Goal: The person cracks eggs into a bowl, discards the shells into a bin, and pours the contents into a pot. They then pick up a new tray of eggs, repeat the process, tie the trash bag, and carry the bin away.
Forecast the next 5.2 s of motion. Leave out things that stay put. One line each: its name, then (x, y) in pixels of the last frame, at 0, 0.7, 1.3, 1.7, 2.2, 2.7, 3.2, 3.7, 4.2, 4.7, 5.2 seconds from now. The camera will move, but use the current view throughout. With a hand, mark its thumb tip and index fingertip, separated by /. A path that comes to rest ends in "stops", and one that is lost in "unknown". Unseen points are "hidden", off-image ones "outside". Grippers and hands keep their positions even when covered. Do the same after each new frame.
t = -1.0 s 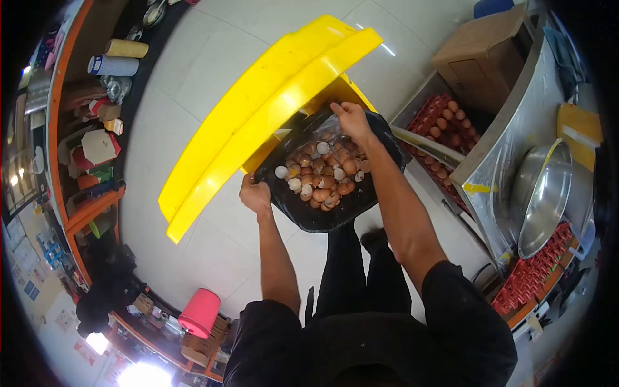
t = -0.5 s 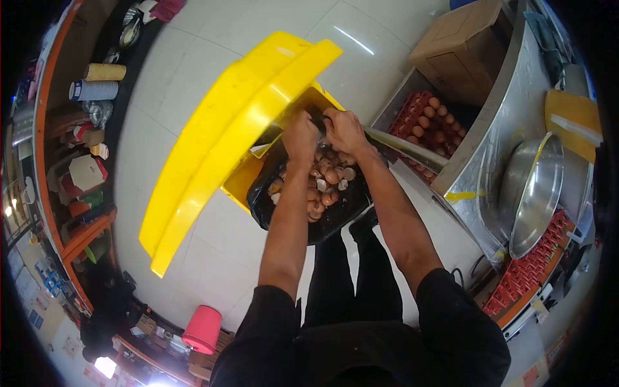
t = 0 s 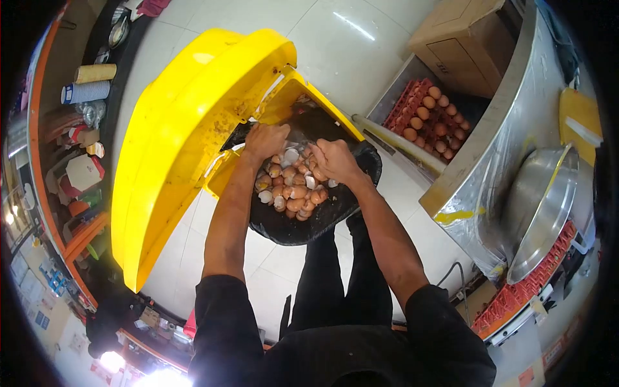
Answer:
yellow lidded trash bin: (266, 155) (266, 155) (266, 155) (266, 155) (266, 155) (266, 155) (266, 155) (266, 155) (267, 161) (296, 189) (296, 189)
black trash bag with eggshells: (305, 186) (315, 169) (298, 184) (301, 185) (293, 187) (298, 175) (298, 172) (292, 174) (292, 174) hidden hidden
empty red egg tray: (527, 284) (527, 284) (527, 284) (527, 284) (527, 284) (527, 284) (527, 284) (527, 284) (527, 284) (522, 304) (511, 331)
left hand: (282, 141)/(280, 136) (301, 93)/(295, 101) (243, 222)/(240, 219) (234, 217)/(242, 220) (219, 202)/(221, 214) (221, 193)/(226, 190) (219, 182)/(221, 182) (290, 260)/(301, 250) (157, 270)/(122, 257) (302, 309)/(297, 306) (282, 287)/(282, 279)
right hand: (312, 147)/(320, 154) (320, 93)/(323, 103) (244, 216)/(240, 215) (249, 220)/(254, 216) (209, 197)/(205, 192) (215, 193)/(217, 188) (212, 183)/(213, 173) (393, 251)/(397, 236) (482, 317)/(475, 301) (503, 306)/(505, 288) (495, 314)/(501, 296)

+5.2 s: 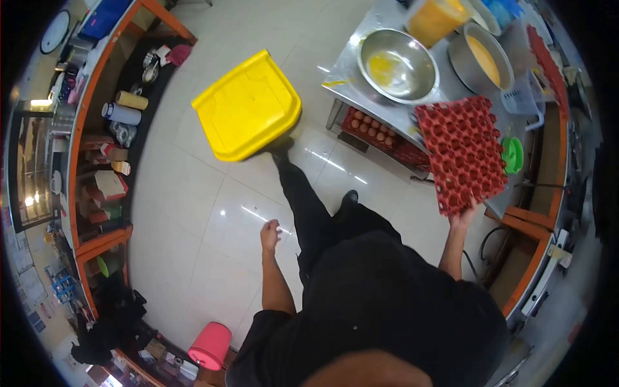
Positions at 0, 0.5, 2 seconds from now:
yellow lidded trash bin: (248, 108) (220, 78) (233, 2)
empty red egg tray: (461, 155) (418, 113) hidden
left hand: (275, 220)/(276, 221) (238, 108)/(245, 115) (234, 13)/(230, 29)
right hand: (471, 196)/(469, 183) (466, 224)/(465, 218) outside

